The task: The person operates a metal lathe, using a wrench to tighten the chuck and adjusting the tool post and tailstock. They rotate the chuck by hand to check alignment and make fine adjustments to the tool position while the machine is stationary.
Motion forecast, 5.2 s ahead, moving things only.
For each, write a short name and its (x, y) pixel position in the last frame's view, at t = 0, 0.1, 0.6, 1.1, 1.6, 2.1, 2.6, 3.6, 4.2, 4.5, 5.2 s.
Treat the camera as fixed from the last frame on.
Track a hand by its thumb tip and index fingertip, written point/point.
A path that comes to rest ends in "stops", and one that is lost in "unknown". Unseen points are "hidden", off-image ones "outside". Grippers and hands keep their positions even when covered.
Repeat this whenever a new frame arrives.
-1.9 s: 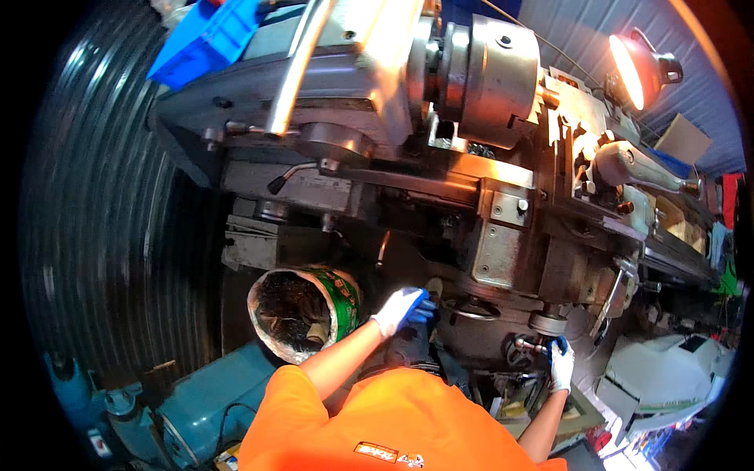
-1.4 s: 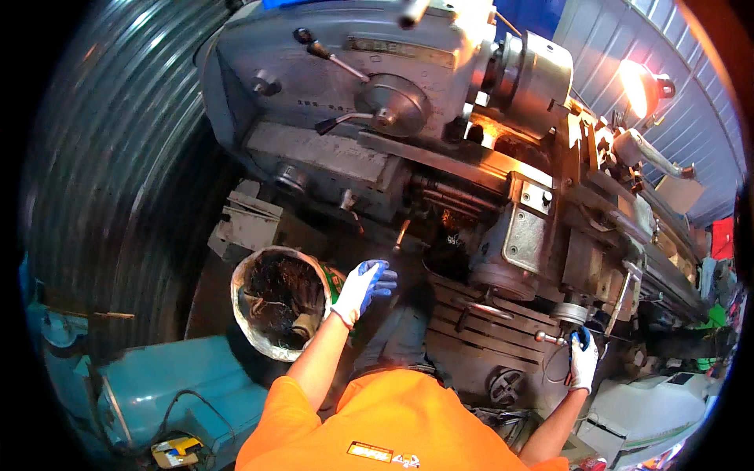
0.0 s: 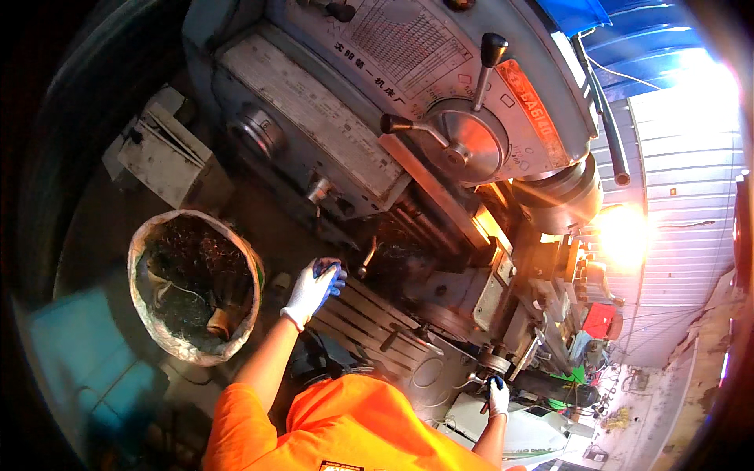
left hand: (336, 268)/(338, 264) (337, 269)/(339, 265) (343, 263)/(346, 259) (337, 265)/(338, 261) (339, 282)/(338, 279) (338, 298)/(339, 293) (343, 339)/(342, 332) (317, 357)/(319, 352) (326, 358)/(327, 352) (332, 355)/(332, 346) (370, 325)/(368, 314)

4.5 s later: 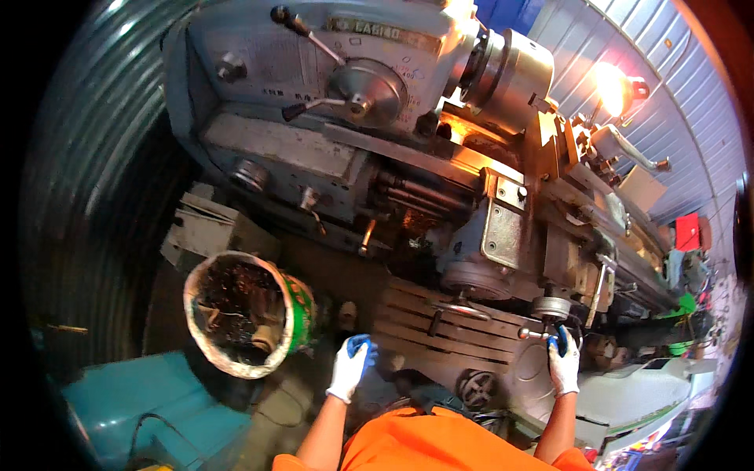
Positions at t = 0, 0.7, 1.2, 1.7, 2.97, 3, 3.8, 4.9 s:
long speed selector lever with black knob: (307, 35) (307, 35) (307, 35) (322, 44) (301, 58) (301, 57) (316, 55) (316, 55)
left hand: (366, 345)/(367, 337) (386, 301)/(386, 292) (308, 100)/(302, 94) (321, 16)/(297, 23) (288, 36)/(275, 49) (287, 36)/(273, 48) (346, 253)/(341, 242) (321, 333)/(316, 335)
right hand: (552, 342)/(562, 326) (549, 343)/(560, 327) (552, 346)/(563, 328) (552, 348)/(565, 330) (549, 344)/(563, 326) (549, 344)/(565, 326) (545, 359)/(564, 346) (560, 373)/(562, 361)

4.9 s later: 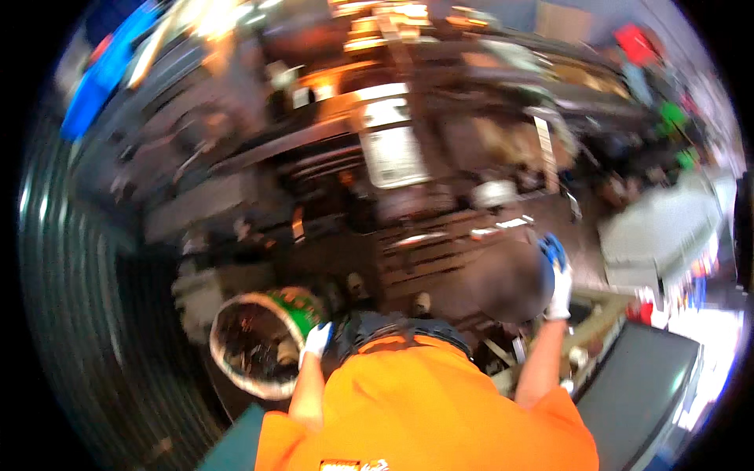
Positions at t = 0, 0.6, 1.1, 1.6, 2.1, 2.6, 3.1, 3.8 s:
short dark spindle control lever: hidden (519, 188) (535, 184) (536, 199) (546, 214) (540, 208) (538, 203) (542, 212)
left hand: (330, 321)/(330, 325) (326, 328)/(328, 331) (352, 345)/(348, 350) (361, 300)/(356, 304) (391, 297)/(385, 304) (413, 305)/(410, 308) (423, 294)/(424, 303) (435, 301)/(439, 310)
right hand: (553, 252)/(550, 237) (563, 181)/(543, 171) (575, 182)/(557, 176) (570, 186)/(558, 183) (570, 192)/(555, 194) (550, 197)/(552, 206) (556, 185)/(544, 192) (546, 199)/(543, 187)

